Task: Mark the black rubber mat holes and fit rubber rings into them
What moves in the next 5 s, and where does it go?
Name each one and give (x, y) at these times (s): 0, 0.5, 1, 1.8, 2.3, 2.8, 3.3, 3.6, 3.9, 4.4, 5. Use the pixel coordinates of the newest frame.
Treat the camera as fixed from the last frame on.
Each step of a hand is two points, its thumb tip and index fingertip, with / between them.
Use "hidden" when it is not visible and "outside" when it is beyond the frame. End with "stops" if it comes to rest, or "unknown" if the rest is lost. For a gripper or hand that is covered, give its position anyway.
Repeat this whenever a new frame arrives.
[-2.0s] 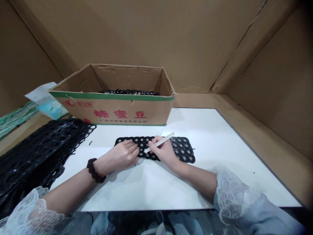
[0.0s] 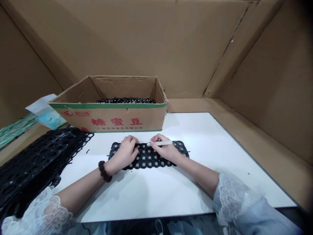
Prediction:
left hand: (137, 147)/(139, 146) (137, 143)/(137, 148) (142, 147)/(137, 153) (140, 145)/(135, 151) (140, 142)/(135, 149) (140, 144)/(137, 151) (139, 143)/(135, 150) (141, 145)/(138, 152) (141, 145)/(135, 149) (140, 150)/(134, 152) (140, 150)/(136, 152)
right hand: (152, 143)/(155, 144) (154, 144)/(155, 154) (150, 146)/(154, 153) (152, 143)/(155, 152) (153, 143)/(155, 150) (150, 143)/(152, 150) (152, 142)/(154, 150) (149, 143)/(152, 149) (152, 144)/(156, 151) (147, 147)/(149, 153) (150, 145)/(154, 153)

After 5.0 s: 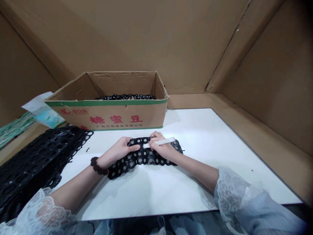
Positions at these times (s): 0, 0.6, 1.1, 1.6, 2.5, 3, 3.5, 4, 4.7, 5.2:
white marker pen: (159, 142) (159, 142) (160, 142) (160, 142) (163, 132) (156, 130) (154, 137) (151, 135) (155, 139) (151, 140)
left hand: (141, 148)/(136, 150) (141, 146)/(137, 149) (142, 146)/(140, 149) (140, 145)/(137, 146) (142, 159)/(137, 151) (139, 151)/(138, 153) (139, 152)/(138, 152) (139, 149)/(137, 150) (139, 154)/(134, 158) (138, 150)/(133, 156)
right hand: (150, 143)/(155, 151) (151, 143)/(154, 150) (152, 144)/(155, 151) (150, 142)/(153, 149) (154, 137)/(155, 141) (149, 139)/(150, 132) (149, 141)/(152, 138) (146, 145)/(147, 141) (147, 144)/(151, 142) (144, 149)/(147, 148)

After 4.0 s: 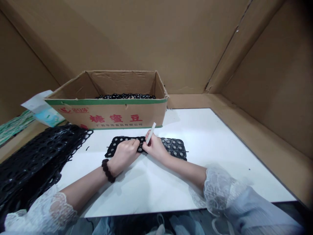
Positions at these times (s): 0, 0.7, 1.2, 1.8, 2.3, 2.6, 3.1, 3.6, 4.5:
white marker pen: (151, 134) (154, 138) (151, 139) (162, 138) (163, 137) (164, 141) (166, 137) stops
left hand: (139, 148)/(136, 149) (138, 153)/(133, 157) (137, 149)/(133, 155) (142, 140)/(146, 134) (146, 140)/(145, 142) (146, 140)/(147, 143) (146, 139)/(147, 142) (145, 138)/(147, 142) (145, 139)/(145, 143)
right hand: (145, 144)/(147, 141) (147, 143)/(150, 141) (143, 148)/(146, 147) (154, 138)/(158, 140) (154, 138)/(155, 141) (153, 139)/(156, 147) stops

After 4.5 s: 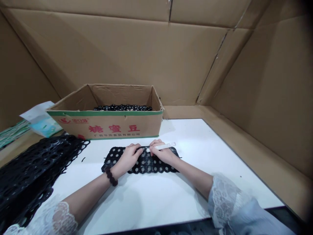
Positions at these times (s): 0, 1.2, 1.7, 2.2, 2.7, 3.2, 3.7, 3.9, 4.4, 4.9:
white marker pen: (161, 147) (158, 157) (158, 157) (158, 157) (159, 157) (160, 139) (156, 147) (156, 148) (161, 147) (157, 151)
left hand: (142, 148)/(142, 153) (141, 149)/(142, 153) (142, 149)/(142, 153) (137, 155)/(142, 151) (137, 155)/(141, 154) (142, 155)/(141, 156) stops

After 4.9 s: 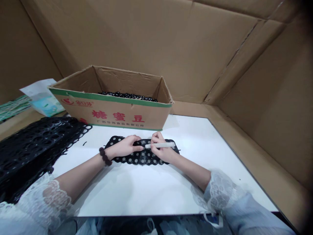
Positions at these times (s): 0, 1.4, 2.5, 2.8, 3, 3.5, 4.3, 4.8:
white marker pen: (160, 145) (159, 147) (168, 140) (165, 140) (163, 143) (159, 141) (163, 138) (163, 140)
left hand: (145, 147)/(141, 147) (144, 145)/(141, 146) (148, 159)/(144, 149) (148, 156)/(142, 152) (149, 161)/(142, 152) (144, 151)/(142, 151) (148, 151)/(142, 154) (146, 150)/(142, 154)
right hand: (152, 145)/(154, 148) (151, 145)/(152, 147) (158, 140)/(159, 141) (157, 141)/(158, 140) (156, 145)/(158, 145) (155, 143)/(156, 142) (159, 139)/(162, 137) (158, 141)/(162, 140)

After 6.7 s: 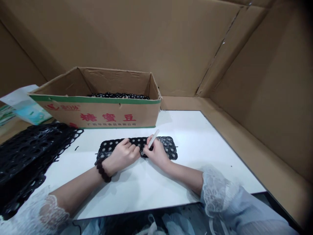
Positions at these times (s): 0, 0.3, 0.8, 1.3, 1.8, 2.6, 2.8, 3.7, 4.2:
white marker pen: (152, 140) (164, 129) (162, 141) (161, 144) (161, 146) (162, 141) (159, 144) (159, 143) (164, 140)
left hand: (140, 150)/(133, 156) (141, 156)/(133, 154) (141, 143)/(141, 138) (141, 144)/(142, 137) (143, 142)/(141, 147) (141, 139)/(141, 143) (143, 141)/(142, 145) (142, 140)/(140, 145) (140, 140)/(139, 145)
right hand: (146, 147)/(148, 146) (158, 131)/(159, 131) (152, 140)/(156, 143) (151, 142)/(155, 145) (151, 143)/(153, 145) (152, 139)/(155, 144) (148, 141)/(151, 145) (149, 140)/(153, 144) (152, 137)/(154, 142)

